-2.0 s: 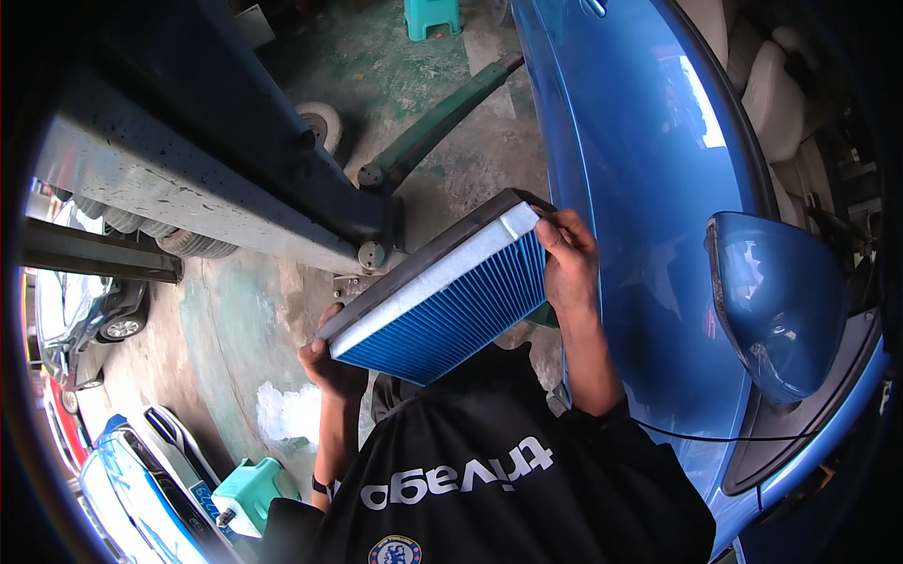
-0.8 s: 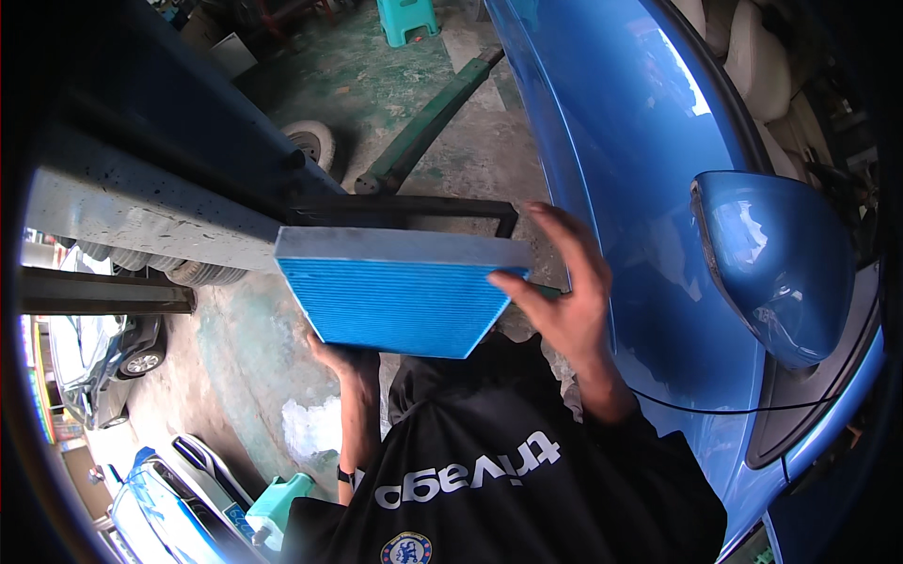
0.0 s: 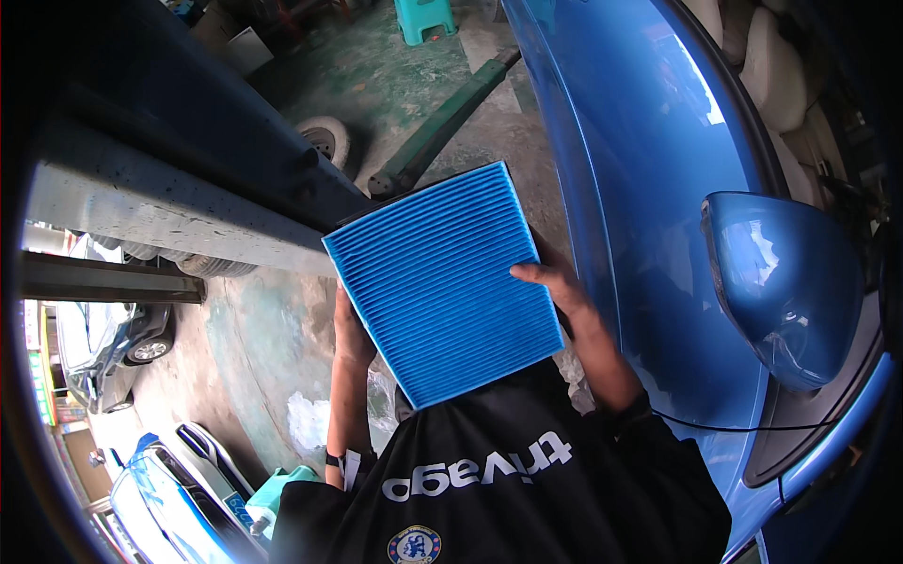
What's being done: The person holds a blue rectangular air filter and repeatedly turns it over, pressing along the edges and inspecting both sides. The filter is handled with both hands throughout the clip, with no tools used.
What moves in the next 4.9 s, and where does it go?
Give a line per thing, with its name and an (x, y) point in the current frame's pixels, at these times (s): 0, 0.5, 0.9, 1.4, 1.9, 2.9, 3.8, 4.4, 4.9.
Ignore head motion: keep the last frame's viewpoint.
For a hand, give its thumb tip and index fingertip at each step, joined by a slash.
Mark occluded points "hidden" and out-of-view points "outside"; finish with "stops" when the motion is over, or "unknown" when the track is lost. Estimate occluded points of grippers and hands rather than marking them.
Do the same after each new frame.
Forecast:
blue pleated air filter: (446, 285) (440, 273) (428, 285) (421, 296) (415, 302) (425, 267) (392, 320) (372, 354) (397, 302)
black plastic filter frame: (423, 193) (431, 176) (434, 187) (438, 201) (439, 210) (499, 239) (415, 262) (436, 301) (448, 274)
left hand: (338, 283)/(370, 264) (332, 241)/(372, 228) (341, 222)/(344, 196) (362, 213)/(369, 184) (376, 205)/(381, 196) (432, 181)/(433, 177) (323, 250)/(350, 219) (393, 341)/(429, 293) (402, 244)/(412, 211)
right hand: (516, 272)/(507, 220) (518, 270)/(537, 220) (514, 256)/(542, 219) (495, 227)/(510, 215) (498, 224)/(512, 220) (508, 328)/(508, 289) (424, 317)/(439, 280) (404, 326)/(429, 302) (443, 334)/(482, 295)

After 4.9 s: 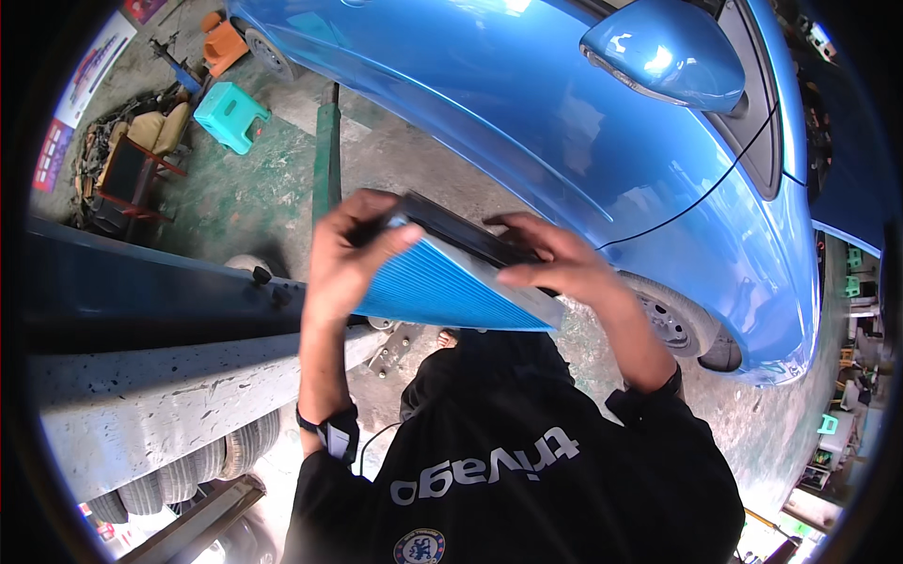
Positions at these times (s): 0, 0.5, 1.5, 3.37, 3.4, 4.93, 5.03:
blue pleated air filter: (444, 286) (416, 289) (457, 326) (400, 312) (393, 312) (430, 316) (428, 315)
black plastic filter frame: (463, 233) (455, 231) (448, 264) (381, 224) (377, 225) (494, 264) (492, 262)
left hand: (419, 232)/(401, 210) (386, 192)/(389, 198) (380, 312)/(346, 276) (383, 249)/(357, 205) (379, 249)/(354, 201) (365, 336)/(364, 328) (364, 336)/(375, 330)
right hand: (496, 279)/(492, 236) (525, 299)/(498, 268) (547, 256)/(521, 222) (442, 237)/(436, 217) (438, 240)/(431, 218) (493, 293)/(484, 266) (490, 292)/(482, 266)

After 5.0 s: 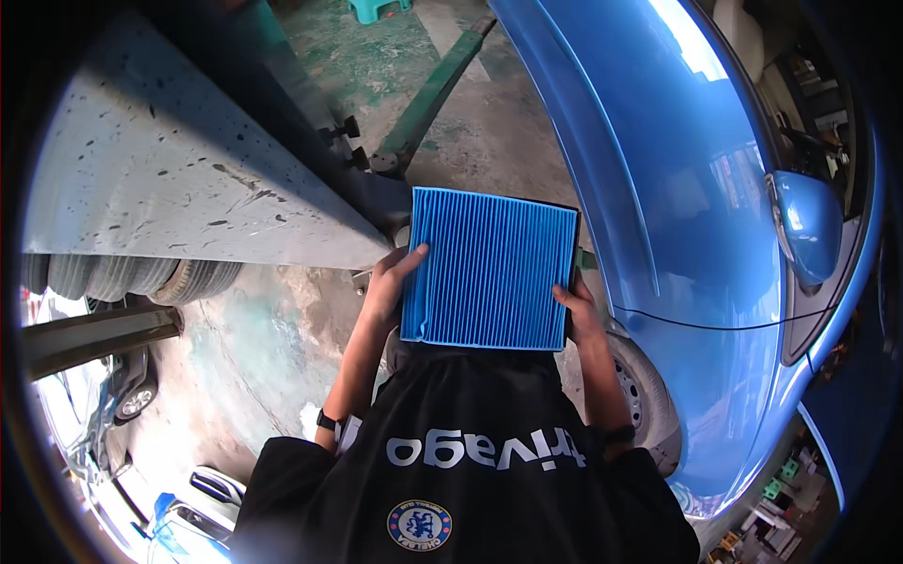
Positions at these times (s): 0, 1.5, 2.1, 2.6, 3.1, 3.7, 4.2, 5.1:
blue pleated air filter: (488, 269) (510, 308) (521, 307) (523, 306) (516, 247) (509, 296) (498, 304) (509, 283)
black plastic filter frame: (576, 264) (476, 273) (479, 290) (482, 291) (513, 225) (503, 195) (508, 195) (481, 209)
left hand: (425, 249)/(425, 250) (491, 332)/(462, 279) (482, 363)/(458, 288) (471, 367)/(453, 304) (436, 268)/(415, 234) (492, 206)/(475, 203) (490, 191)/(482, 180) (495, 280)/(477, 238)
right hand: (553, 286)/(554, 260) (507, 246)/(522, 243) (523, 273)/(521, 244) (515, 261)/(526, 234) (611, 221)/(619, 173) (485, 228)/(482, 177) (483, 227)/(482, 192) (500, 216)/(494, 179)

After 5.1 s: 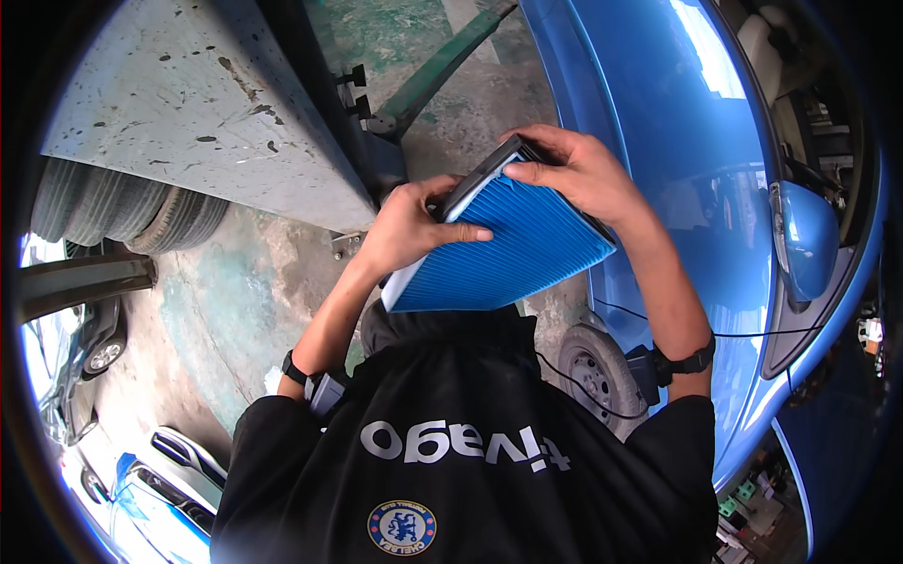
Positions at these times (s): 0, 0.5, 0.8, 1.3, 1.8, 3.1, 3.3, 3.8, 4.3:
blue pleated air filter: (505, 247) (519, 229) (497, 232) (452, 271) (477, 288) (463, 325) (458, 322) (453, 317) (460, 295)
black plastic filter frame: (487, 166) (485, 142) (486, 137) (556, 232) (486, 196) (409, 312) (401, 314) (410, 300) (400, 282)
left hand: (491, 241)/(476, 198) (408, 191)/(410, 156) (414, 156)/(405, 133) (377, 176)/(383, 166) (436, 257)/(406, 172) (411, 261)/(428, 246) (409, 256)/(424, 243) (422, 239)/(434, 240) (397, 217)/(415, 220)
right hand: (507, 173)/(503, 138) (586, 110)/(573, 112) (589, 148)/(574, 156) (540, 252)/(537, 232) (589, 253)/(599, 217) (441, 258)/(454, 250) (431, 264)/(447, 234) (448, 256)/(458, 217) (439, 248)/(453, 189)

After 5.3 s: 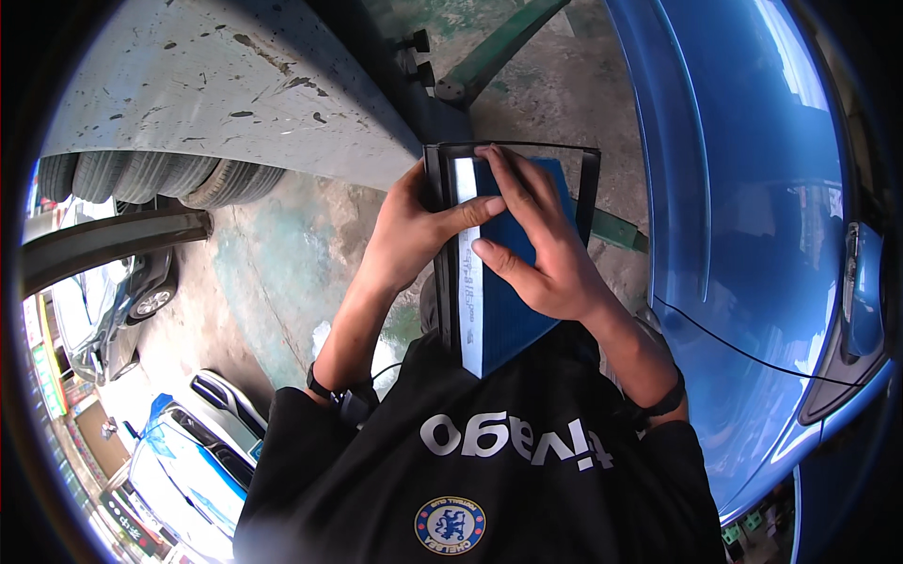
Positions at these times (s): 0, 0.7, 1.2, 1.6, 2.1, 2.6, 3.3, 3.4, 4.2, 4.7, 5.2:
blue pleated air filter: (508, 275) (492, 181) (544, 210) (584, 214) (632, 213) (608, 262) (596, 282) (594, 284) (598, 300) (591, 292) (599, 304)
black plastic filter frame: (446, 261) (454, 236) (464, 160) (513, 159) (561, 147) (489, 211) (489, 234) (492, 236) (599, 163) (603, 165) (578, 161)
left hand: (493, 203)/(470, 171) (418, 205)/(416, 197) (456, 223)/(462, 219) (502, 215)/(522, 217) (536, 250)/(535, 229) (551, 149)/(528, 117) (549, 131)/(545, 134) (548, 132)/(546, 138) (566, 125)/(581, 150) (577, 133)/(572, 150) (558, 134)/(550, 151)
right hand: (475, 246)/(487, 155) (523, 282)/(533, 257) (644, 250)/(621, 239) (632, 246)/(630, 230) (661, 292)/(673, 255) (666, 290)/(667, 257) (664, 235)/(698, 217) (657, 229)/(685, 220) (552, 184)/(600, 181) (543, 196)/(576, 186) (578, 207)/(604, 224)

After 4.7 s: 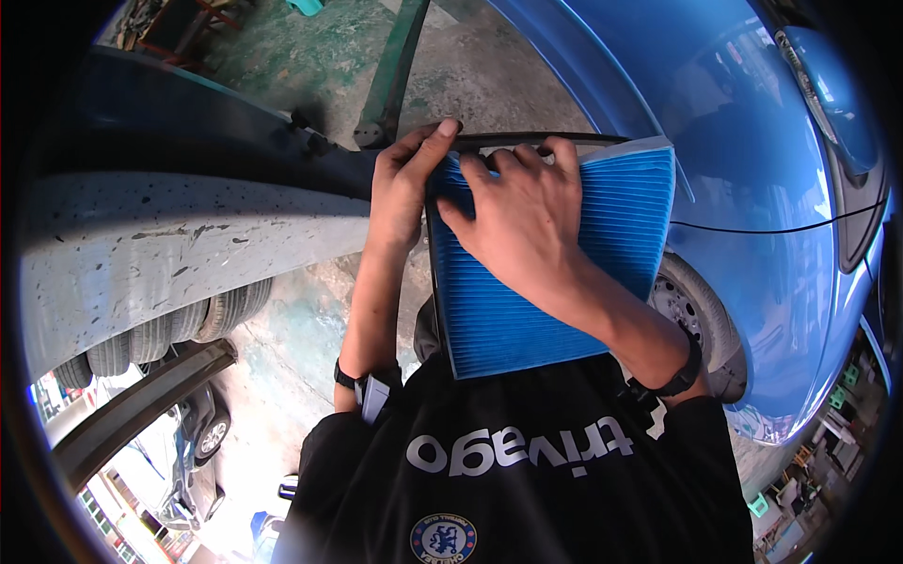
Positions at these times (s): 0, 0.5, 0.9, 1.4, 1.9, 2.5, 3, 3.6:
blue pleated air filter: (543, 264) (563, 269) (560, 271) (566, 270) (551, 255) (576, 232) (566, 216) (672, 189)
black plastic filter frame: (494, 138) (471, 149) (440, 257) (443, 254) (444, 251) (476, 109) (490, 100) (543, 82)
left hand: (448, 126)/(460, 142) (435, 137)/(444, 153) (461, 125)/(457, 138) (484, 124)/(479, 137) (476, 121)/(474, 126) (413, 161)/(430, 154) (443, 152)/(438, 139) (427, 179)/(442, 167)
right hand: (450, 201)/(477, 174) (494, 190)/(530, 190) (486, 198)/(509, 172) (512, 180)/(528, 170) (498, 179)/(505, 183) (616, 200)/(579, 122) (619, 241)/(649, 178) (713, 248)/(766, 177)

